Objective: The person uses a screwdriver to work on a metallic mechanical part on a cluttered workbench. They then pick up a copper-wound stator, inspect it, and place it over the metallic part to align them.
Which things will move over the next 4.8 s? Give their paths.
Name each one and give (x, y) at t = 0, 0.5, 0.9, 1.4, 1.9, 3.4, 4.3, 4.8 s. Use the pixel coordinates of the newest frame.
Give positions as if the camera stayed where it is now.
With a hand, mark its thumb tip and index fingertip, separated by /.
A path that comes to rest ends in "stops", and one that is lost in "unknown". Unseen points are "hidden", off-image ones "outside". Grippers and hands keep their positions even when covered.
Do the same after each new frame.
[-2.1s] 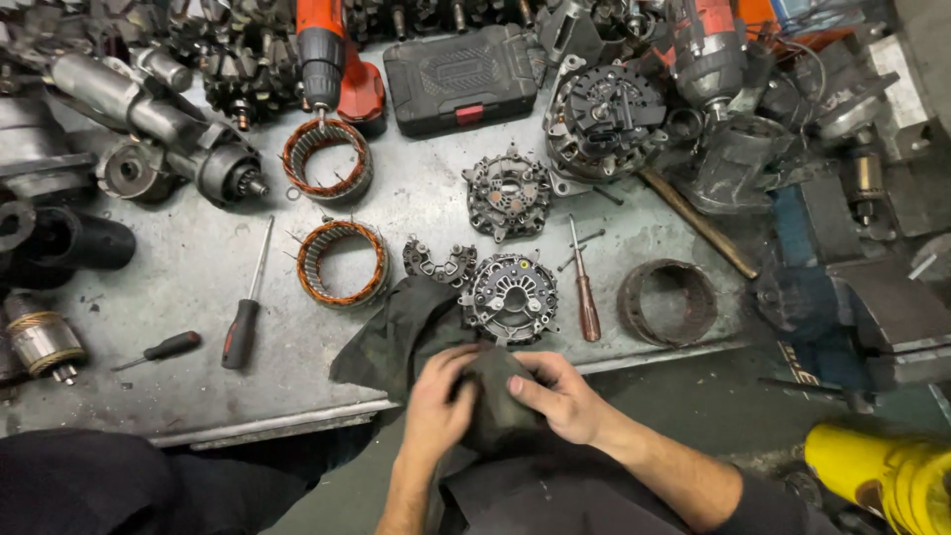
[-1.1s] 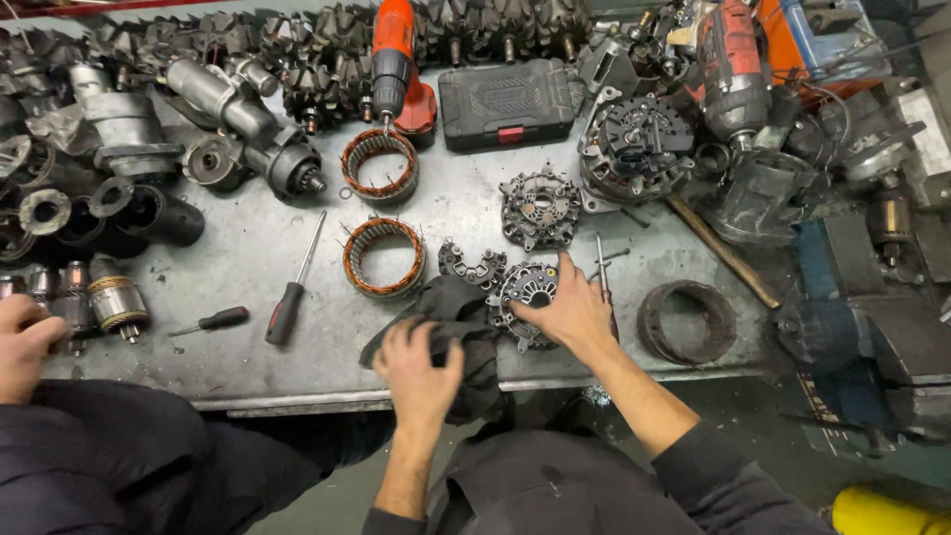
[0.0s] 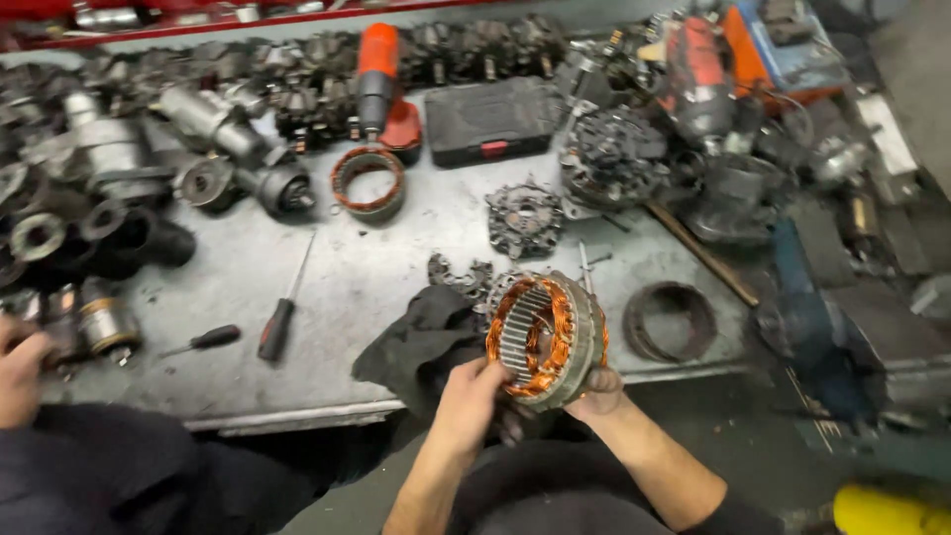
copper-wound stator: (545, 339) (562, 379) (547, 391) (558, 410) (569, 409) (579, 412) (567, 419) (569, 414)
left hand: (498, 360)/(516, 371) (554, 391)/(550, 352) (520, 396)/(512, 384) (527, 440)/(524, 426) (511, 440)/(513, 415) (512, 399)/(511, 395) (513, 383)/(509, 379) (522, 391)/(513, 371)
right hand: (593, 385)/(545, 299) (611, 380)/(553, 362) (578, 405)/(549, 353) (592, 432)/(563, 355) (608, 430)/(556, 365) (654, 395)/(566, 375) (635, 401)/(562, 380) (636, 394)/(557, 376)

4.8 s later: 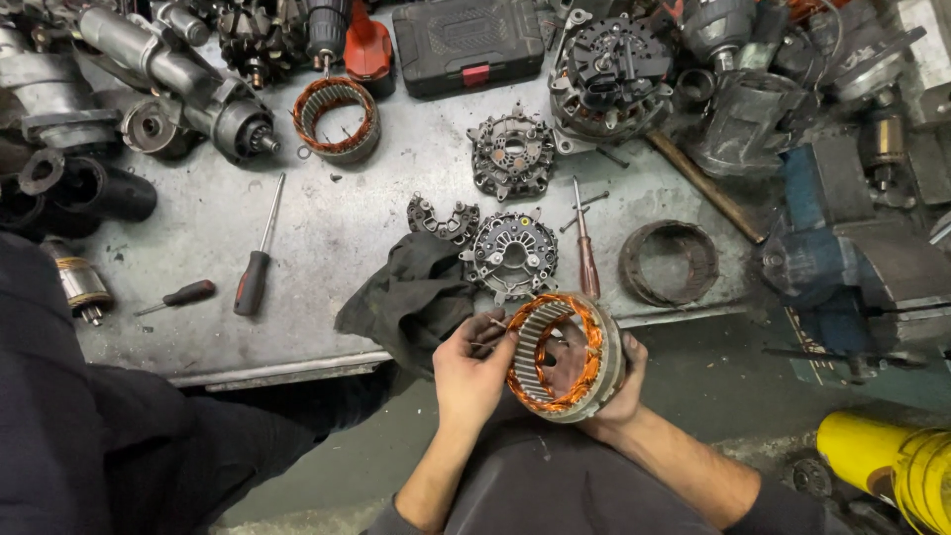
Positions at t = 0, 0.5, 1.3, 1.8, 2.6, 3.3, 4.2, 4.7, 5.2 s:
copper-wound stator: (563, 357) (569, 359) (571, 363) (568, 376) (571, 384) (577, 381) (593, 363) stops
left hand: (514, 336)/(504, 316) (509, 331)/(506, 326) (514, 315)/(518, 283) (539, 318)/(547, 288) (572, 337)/(588, 328) (565, 387)/(557, 378) (568, 397)/(567, 388) (561, 392)/(557, 387) (561, 410)/(562, 398)
right hand: (634, 334)/(551, 318) (644, 333)/(547, 319) (625, 320)/(522, 327) (639, 331)/(529, 337) (630, 336)/(545, 340) (621, 395)/(567, 335) (586, 399)/(581, 369) (586, 397)/(583, 365) (585, 408)/(584, 346)

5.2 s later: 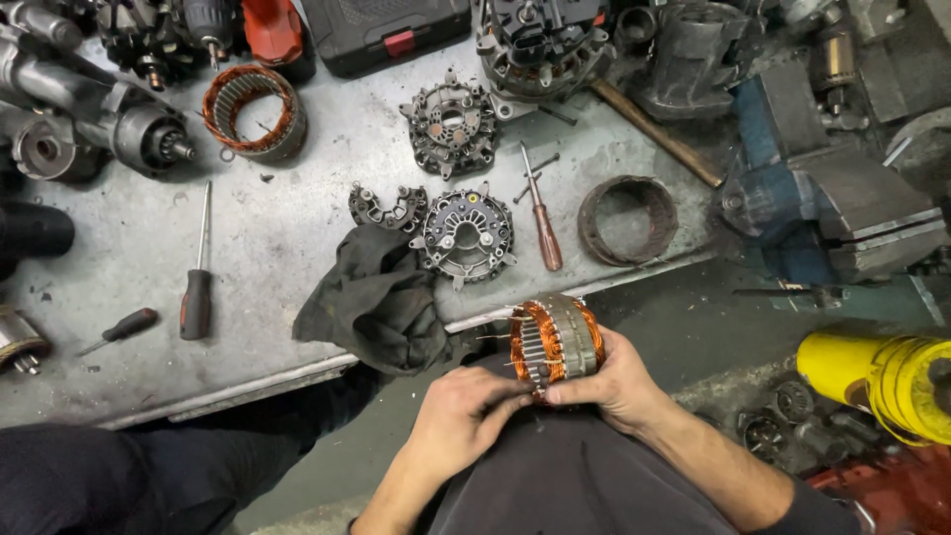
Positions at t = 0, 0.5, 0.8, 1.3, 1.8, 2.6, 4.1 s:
copper-wound stator: (556, 346) (551, 351) (552, 350) (559, 349) (562, 348) (553, 354) (556, 366)
left hand: (524, 403)/(525, 390) (515, 402)/(516, 393) (515, 405)/(516, 397) (509, 394)/(505, 376) (503, 389)/(506, 372) (506, 332)/(499, 302) (536, 383)/(541, 331)
right hand: (550, 395)/(544, 330) (540, 404)/(543, 327) (538, 400)/(543, 325) (550, 389)/(554, 320) (561, 384)/(561, 316) (571, 363)/(555, 319) (554, 282)/(540, 301)

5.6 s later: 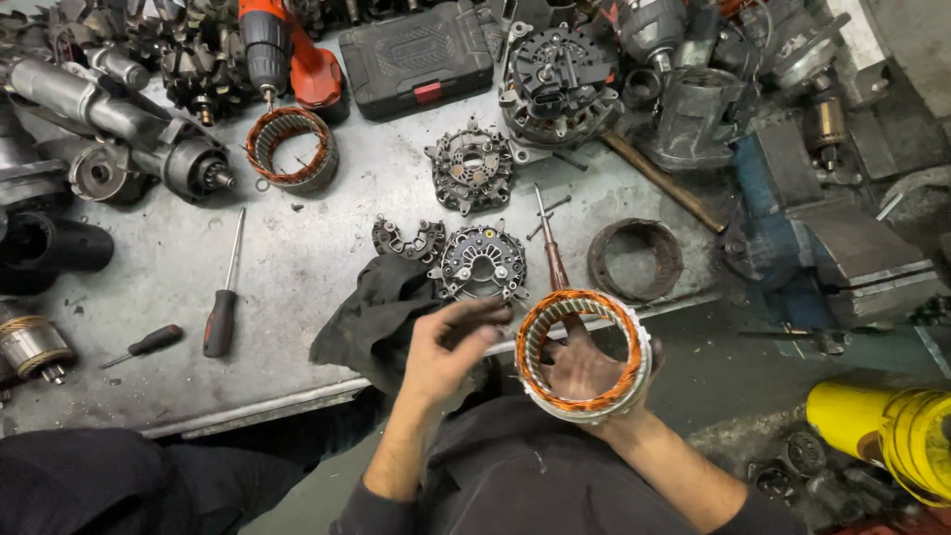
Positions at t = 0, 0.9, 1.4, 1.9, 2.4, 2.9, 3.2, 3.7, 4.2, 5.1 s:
copper-wound stator: (582, 355) (661, 363) (683, 357) (699, 365) (675, 378) (517, 459) (473, 458) (410, 429) (461, 343) (533, 421)
round metal alternator housing: (481, 267) (485, 258) (472, 279) (529, 424) (481, 437) (447, 436) (475, 462) (461, 447) (493, 434) (511, 408)
left hand: (495, 331)/(498, 303) (467, 258)/(447, 224) (453, 250)/(463, 226) (446, 385)/(498, 333) (442, 367)/(463, 357) (413, 443)/(453, 345) outside/(475, 376) (445, 507)/(430, 372) (450, 405)/(458, 339) (531, 508)/(496, 349)
right hand: (662, 338)/(567, 312) (689, 356)/(628, 330) (715, 347)/(655, 322) (778, 373)/(692, 339) (756, 425)/(656, 311) outside/(464, 383) outside/(416, 403) (450, 468)/(403, 339) (490, 288)/(462, 302) (597, 387)/(542, 374)

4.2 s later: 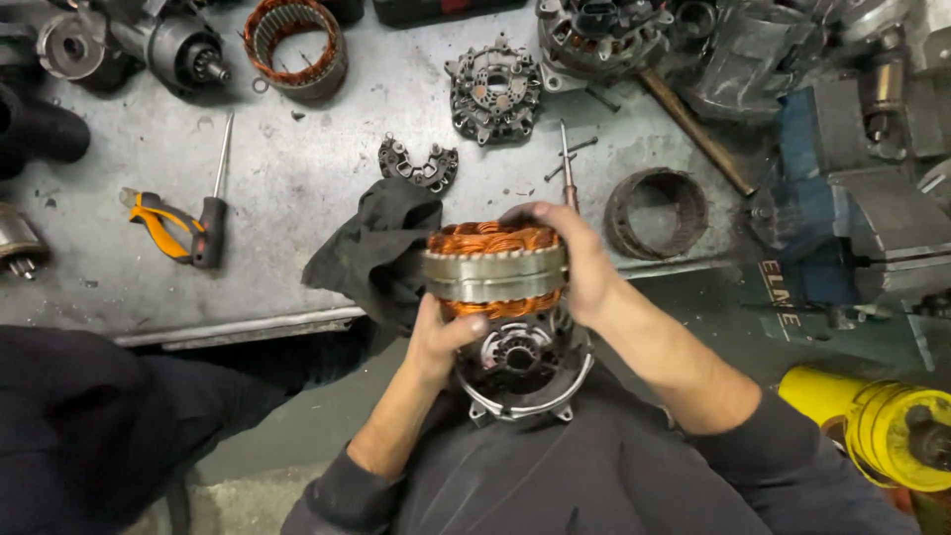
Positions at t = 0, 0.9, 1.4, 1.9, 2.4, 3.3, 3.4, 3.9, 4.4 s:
copper-wound stator: (495, 269) (572, 353) (570, 350) (569, 352) (572, 350) (570, 348) (570, 349) (565, 347) (561, 345)
round metal alternator housing: (522, 364) (554, 350) (548, 349) (548, 348) (550, 345) (548, 345) stops
left hand: (479, 331)/(487, 266) (559, 438)/(538, 277) (555, 439)/(520, 264) (555, 430)/(518, 269) (564, 434)/(523, 272) (554, 435)/(520, 272) (552, 435)/(519, 273) (546, 429)/(522, 278) (534, 433)/(522, 282)
right hand: (538, 212)/(500, 226) (650, 326)/(583, 308) (640, 319)/(579, 303) (641, 328)/(586, 309) (644, 323)/(587, 309) (641, 324)/(582, 299) (639, 325)/(581, 300) (634, 325)/(576, 302) (629, 326)/(571, 300)

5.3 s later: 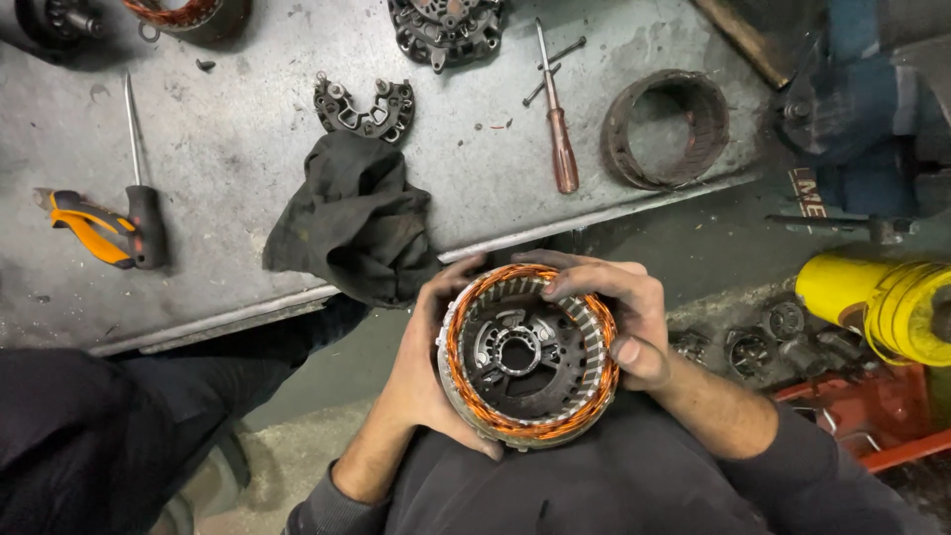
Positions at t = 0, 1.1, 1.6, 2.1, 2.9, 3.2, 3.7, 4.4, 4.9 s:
copper-wound stator: (529, 355) (527, 351) (522, 349) (525, 358) (554, 370) (580, 364) (557, 367) (546, 358) (546, 349)
left hand: (498, 449)/(472, 272) (497, 451)/(475, 295) (498, 446)/(475, 290) (511, 434)/(497, 296) (505, 431)/(480, 300) (500, 429)/(483, 296) (496, 433)/(480, 302) (497, 431)/(480, 301) (496, 425)/(495, 293)
right hand: (625, 347)/(548, 292) (617, 355)/(554, 300) (601, 359)/(548, 292) (612, 397)/(561, 311) (645, 389)/(606, 335) (682, 358)/(633, 315) (649, 364)/(608, 322) (632, 351)/(594, 314) (632, 346)/(585, 300)

